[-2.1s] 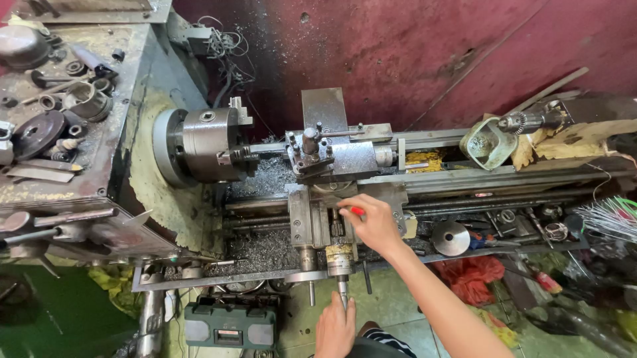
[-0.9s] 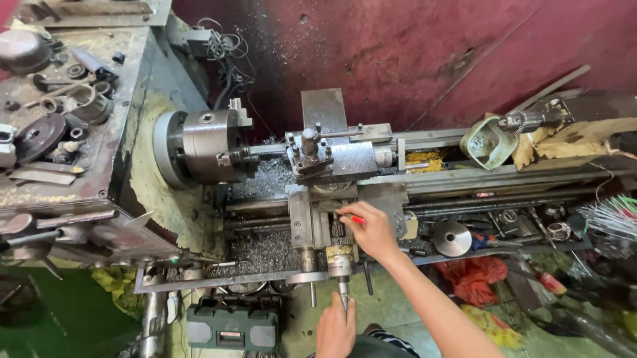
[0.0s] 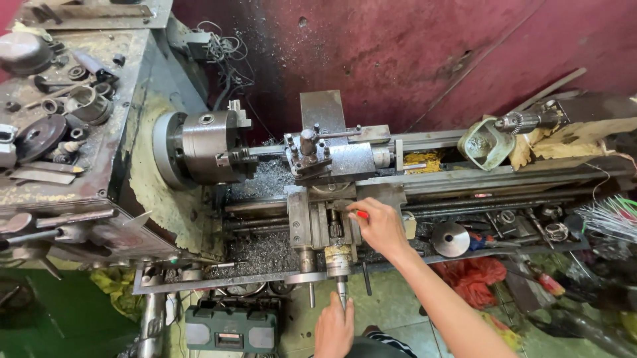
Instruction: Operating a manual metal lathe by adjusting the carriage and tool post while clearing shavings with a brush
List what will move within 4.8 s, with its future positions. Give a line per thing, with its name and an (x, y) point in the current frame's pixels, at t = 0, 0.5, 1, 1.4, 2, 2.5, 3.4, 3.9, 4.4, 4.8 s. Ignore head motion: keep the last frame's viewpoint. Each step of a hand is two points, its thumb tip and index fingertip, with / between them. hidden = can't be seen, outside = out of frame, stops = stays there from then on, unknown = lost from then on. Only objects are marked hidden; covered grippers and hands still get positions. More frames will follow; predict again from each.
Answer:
small brush with red-tipped handle: (350, 211) (342, 214) (355, 209) (351, 222) (352, 207) (320, 216) (354, 210) (370, 247) (376, 220) (382, 222)
left hand: (350, 299)/(343, 306) (350, 299)/(341, 301) (350, 300)/(342, 304) (350, 300)/(337, 296) (349, 299)/(342, 302) (349, 300)/(339, 303) (350, 301)/(337, 294) (350, 301)/(335, 293) (350, 301)/(337, 294) (350, 300)/(338, 297)
right hand: (350, 215)/(348, 209) (340, 218)/(337, 211) (354, 212)/(352, 208) (347, 225)/(350, 224) (350, 210)/(353, 207) (323, 220)/(316, 217) (353, 215)/(352, 210) (367, 249)/(367, 248) (372, 216)/(372, 216) (380, 221)/(380, 223)

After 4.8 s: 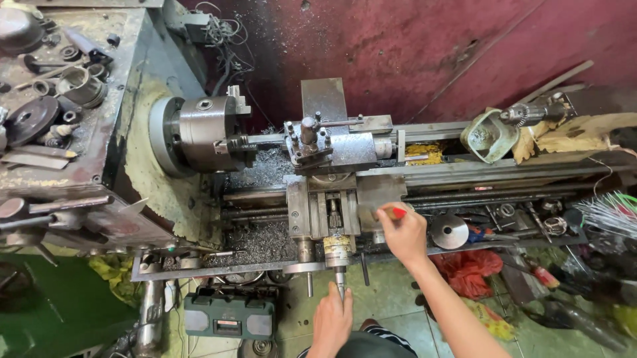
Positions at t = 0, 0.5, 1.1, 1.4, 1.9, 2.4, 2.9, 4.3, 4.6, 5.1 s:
small brush with red-tipped handle: (383, 213) (367, 213) (367, 203) (371, 214) (380, 202) (363, 231) (381, 198) (387, 230) (375, 202) (367, 208)
right hand: (381, 211)/(381, 213) (364, 212)/(364, 212) (367, 202)/(366, 201) (366, 211)/(366, 213) (380, 202)/(379, 202) (360, 233)/(359, 230) (379, 194)/(377, 196) (386, 225)/(385, 226) (370, 200)/(371, 196) (362, 207)/(362, 209)

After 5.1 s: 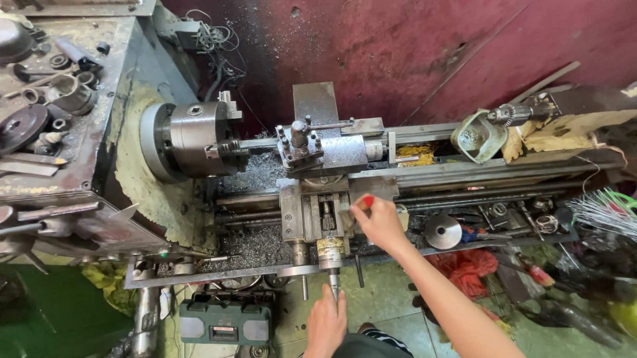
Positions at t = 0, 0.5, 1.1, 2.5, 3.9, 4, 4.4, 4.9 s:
small brush with red-tipped handle: (358, 209) (368, 211) (362, 198) (366, 222) (351, 200) (346, 199) (352, 231) (334, 214)
right hand: (353, 208)/(354, 211) (366, 204)/(366, 211) (360, 194)/(359, 200) (365, 217)/(364, 221) (349, 203)/(348, 199) (344, 202)/(345, 200) (350, 238)/(351, 235) (330, 214)/(326, 211)

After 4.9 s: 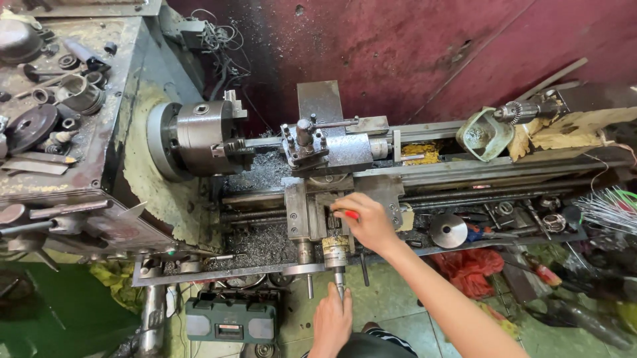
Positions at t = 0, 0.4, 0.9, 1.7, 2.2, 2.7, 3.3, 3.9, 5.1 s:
small brush with red-tipped handle: (340, 212) (329, 231) (332, 220) (328, 237) (314, 226) (317, 211) (317, 227) (330, 239) (354, 200)
right hand: (337, 212)/(332, 209) (337, 236)/(327, 237) (331, 224)/(319, 222) (321, 239)/(317, 232) (310, 226)/(311, 227) (311, 209)/(312, 208) (310, 226)/(309, 228) (323, 243)/(326, 241) (349, 198)/(349, 197)

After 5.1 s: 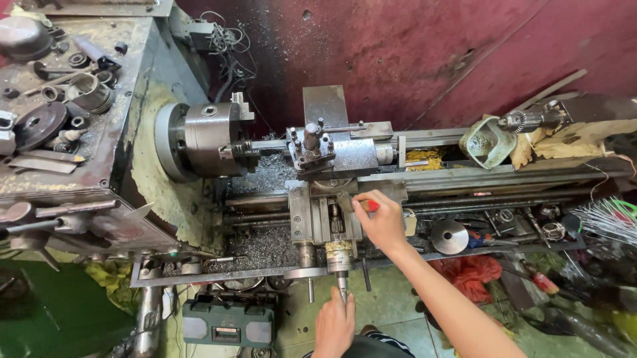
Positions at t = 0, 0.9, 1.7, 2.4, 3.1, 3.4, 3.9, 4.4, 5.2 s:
small brush with red-tipped handle: (359, 205) (323, 220) (347, 200) (347, 197) (351, 200) (355, 195) (353, 197) (345, 210) (346, 214)
right hand: (355, 203)/(355, 201) (323, 223)/(318, 221) (344, 204)/(345, 201) (345, 193)/(346, 194) (350, 196)/(351, 200) (352, 191)/(353, 195) (352, 195)/(351, 196) (341, 207)/(344, 211) (343, 212)/(346, 216)

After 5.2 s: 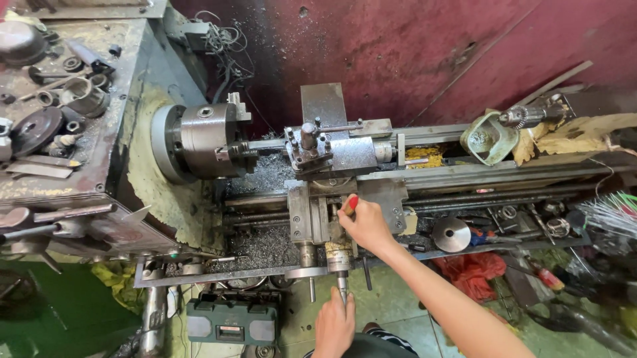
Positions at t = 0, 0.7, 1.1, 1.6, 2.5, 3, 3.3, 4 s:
small brush with red-tipped handle: (344, 214) (348, 226) (348, 212) (357, 217) (345, 219) (348, 206) (342, 216) (338, 204)
right hand: (341, 212)/(344, 216) (344, 224)/(347, 228) (345, 211)/(347, 213) (355, 212)/(358, 216) (342, 216)/(346, 220) (346, 206)/(346, 206) (339, 214)/(343, 216) (333, 201)/(338, 203)

